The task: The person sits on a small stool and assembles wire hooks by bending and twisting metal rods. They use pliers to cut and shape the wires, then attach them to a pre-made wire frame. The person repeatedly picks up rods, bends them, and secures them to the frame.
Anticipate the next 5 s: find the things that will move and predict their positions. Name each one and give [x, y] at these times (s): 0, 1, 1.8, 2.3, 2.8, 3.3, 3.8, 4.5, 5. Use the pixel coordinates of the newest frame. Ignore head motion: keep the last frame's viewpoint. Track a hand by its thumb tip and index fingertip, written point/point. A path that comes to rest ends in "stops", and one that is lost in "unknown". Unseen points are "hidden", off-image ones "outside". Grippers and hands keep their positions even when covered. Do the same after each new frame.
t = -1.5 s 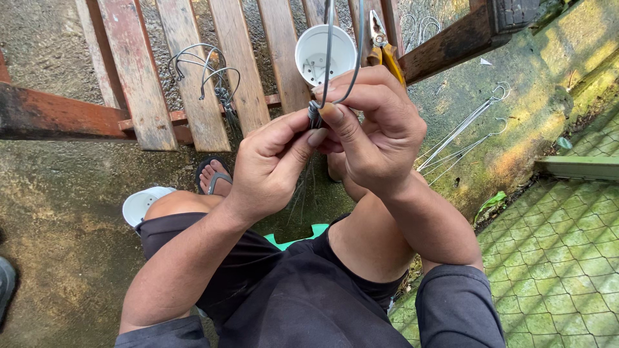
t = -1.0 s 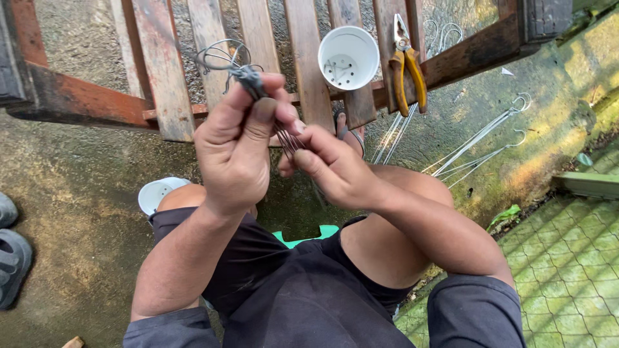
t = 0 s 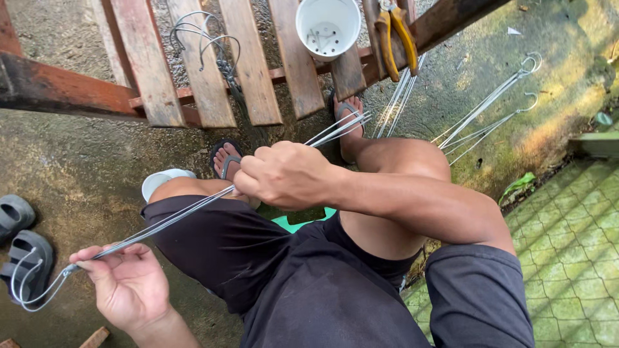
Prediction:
bundled wire hanger with hook: [189, 210] [239, 246] [244, 229] [245, 229] [243, 227] [236, 227] [226, 231] [228, 227] [218, 249]
left hand: [84, 268]/[82, 265] [233, 254]/[242, 235] [241, 242]/[254, 240] [243, 240]/[256, 240] [241, 238]/[256, 237] [235, 239]/[248, 242] [227, 244]/[240, 244] [230, 239]/[243, 221] [245, 181]/[259, 177]
right hand: [244, 192]/[257, 179] [251, 234]/[254, 222] [273, 152]/[261, 154] [266, 159]/[256, 151] [264, 150]/[253, 152] [261, 148]/[256, 151] [246, 147]/[238, 150] stops

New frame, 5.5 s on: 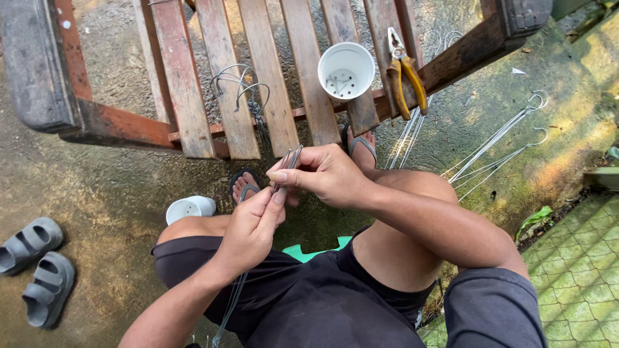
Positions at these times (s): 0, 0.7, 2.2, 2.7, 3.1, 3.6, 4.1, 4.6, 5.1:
bundled wire hanger with hook: [248, 261] [248, 257] [263, 197] [273, 185] [277, 184] [280, 188] [279, 173] [281, 171] [284, 172]
yellow-handled pliers: [401, 67] [401, 67] [401, 67] [401, 67] [401, 66] [413, 64] [380, 116] [374, 131] [368, 132]
white plastic pot with wire offcuts: [346, 71] [346, 71] [342, 85] [347, 93] stops
left hand: [281, 196]/[295, 204] [280, 182]/[290, 176] [305, 146]/[317, 166] [318, 135]/[330, 154] [324, 135]/[336, 153] [329, 147]/[339, 167] [322, 133]/[334, 149] [326, 131]/[337, 147] [330, 133]/[340, 147]
right hand: [280, 174]/[271, 176] [280, 165]/[271, 169] [365, 86]/[366, 68] [367, 92]/[370, 74] [393, 83]/[417, 55] [408, 80]/[427, 47] [383, 133]/[370, 125] [381, 147]/[365, 132] [372, 148]/[365, 138]

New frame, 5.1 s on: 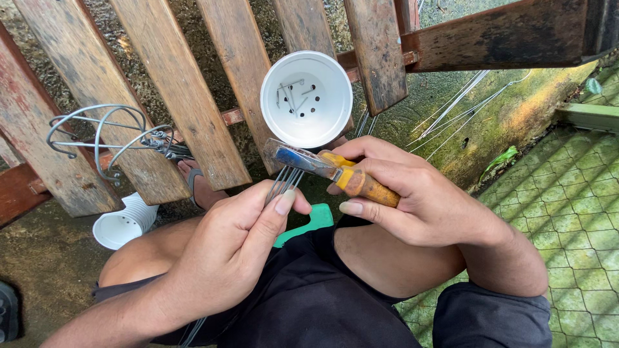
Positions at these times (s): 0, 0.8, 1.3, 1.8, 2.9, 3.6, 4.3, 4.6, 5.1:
bundled wire hanger with hook: [222, 292] [223, 291] [220, 294] [218, 312] [249, 225] [248, 248] [233, 274] [234, 277] [229, 281]
yellow-handled pliers: [340, 174] [338, 171] [329, 162] [325, 165] [356, 98] [361, 80] [344, 109] [342, 113] [343, 125]
left hand: [285, 201]/[302, 212] [287, 198]/[306, 208] [271, 188]/[295, 184] [267, 193]/[286, 188] [298, 129]/[308, 140] [300, 135]/[309, 145] [285, 149]/[298, 159] [286, 154]/[298, 163] [285, 155]/[296, 167]
right hand: [348, 213]/[337, 192] [342, 207]/[337, 185] [336, 200]/[333, 178] [331, 206]/[335, 188] [361, 139]/[357, 126] [379, 118]/[384, 121] [359, 153]/[362, 127] [354, 153]/[363, 140] [342, 154]/[356, 173]

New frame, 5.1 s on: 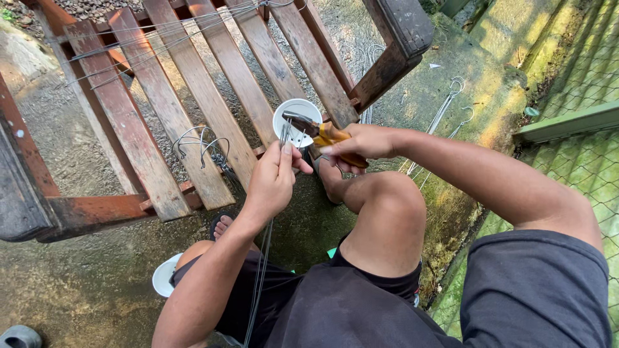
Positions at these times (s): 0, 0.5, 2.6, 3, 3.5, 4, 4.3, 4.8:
bundled wire hanger with hook: [264, 242] [251, 250] [248, 275] [246, 289] [268, 261] [272, 255] stops
yellow-handled pliers: [322, 134] [316, 134] outside [331, 123] [338, 176] stops
left hand: [289, 145]/[297, 157] [263, 151]/[275, 163] [258, 166]/[273, 177] [272, 206]/[286, 221] [300, 205]/[314, 220] [306, 204]/[318, 220] [307, 203]/[318, 221] [305, 198]/[317, 214]
right hand: [325, 150]/[339, 165] [324, 139]/[329, 163] outside [329, 156]/[331, 147] [349, 198]/[345, 187] [345, 197]/[338, 185] [344, 196]/[337, 184] [340, 197]/[340, 182]

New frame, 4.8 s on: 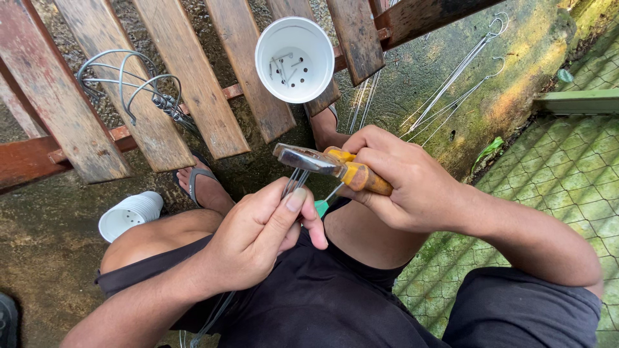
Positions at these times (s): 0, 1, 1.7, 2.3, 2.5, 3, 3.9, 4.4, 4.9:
bundled wire hanger with hook: [240, 276] [243, 232] [246, 232] [238, 232] [238, 234] [238, 234] [247, 233] [239, 242] [235, 251]
yellow-handled pliers: [342, 168] [323, 81] [321, 78] [317, 82] [318, 82] [314, 75] [314, 78] stops
left hand: [295, 195]/[309, 216] [285, 108]/[304, 129] [283, 100]/[302, 124] [272, 99]/[289, 107] [276, 104]/[288, 110] [279, 100]/[284, 108] [283, 108]/[287, 116] [274, 120]/[277, 127] [264, 137]/[289, 142]
right hand: [344, 193]/[348, 173] [326, 116]/[333, 97] [325, 111]/[334, 99] [317, 116]/[326, 103] [320, 116]/[333, 105] [318, 107]/[326, 98] [321, 109]/[329, 97] [318, 107]/[322, 106] [330, 105]/[315, 114]

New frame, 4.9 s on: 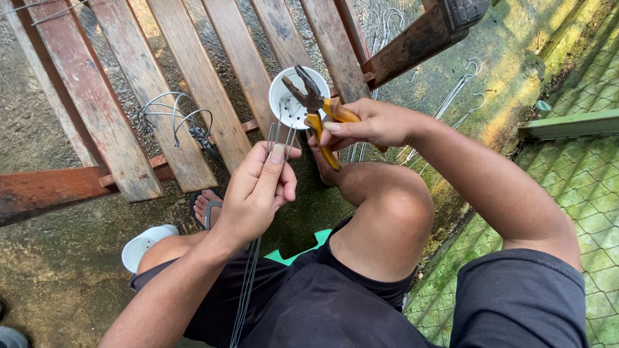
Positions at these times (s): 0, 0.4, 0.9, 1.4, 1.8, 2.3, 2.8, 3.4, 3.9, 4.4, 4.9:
bundled wire hanger with hook: [253, 249] [263, 252] [274, 250] [277, 248] [277, 251] [275, 248] [268, 228] [262, 228] [255, 231] [242, 231] [243, 237]
yellow-handled pliers: [318, 110] [330, 124] [344, 140] [339, 148] [347, 152] [342, 144] [336, 114] [328, 117] [330, 122] [328, 112] [343, 29]
left hand: [277, 153]/[297, 157] [290, 162]/[302, 181] [310, 179]/[313, 200] [309, 176]/[317, 200] [312, 181]/[319, 207] [307, 172]/[319, 195] [306, 133]/[314, 155] [302, 127]/[309, 151] [301, 132]/[306, 154] [276, 129]/[283, 152] [289, 148]/[293, 170]
right hand: [329, 128]/[318, 138] [333, 150]/[342, 135] [347, 156]/[343, 141] [348, 161]/[344, 147] [354, 166]/[344, 149] [347, 156]/[349, 128] [346, 142]/[360, 128] [339, 139]/[340, 128] [330, 141]/[337, 150] [335, 119]/[342, 146] [346, 49]/[352, 41]

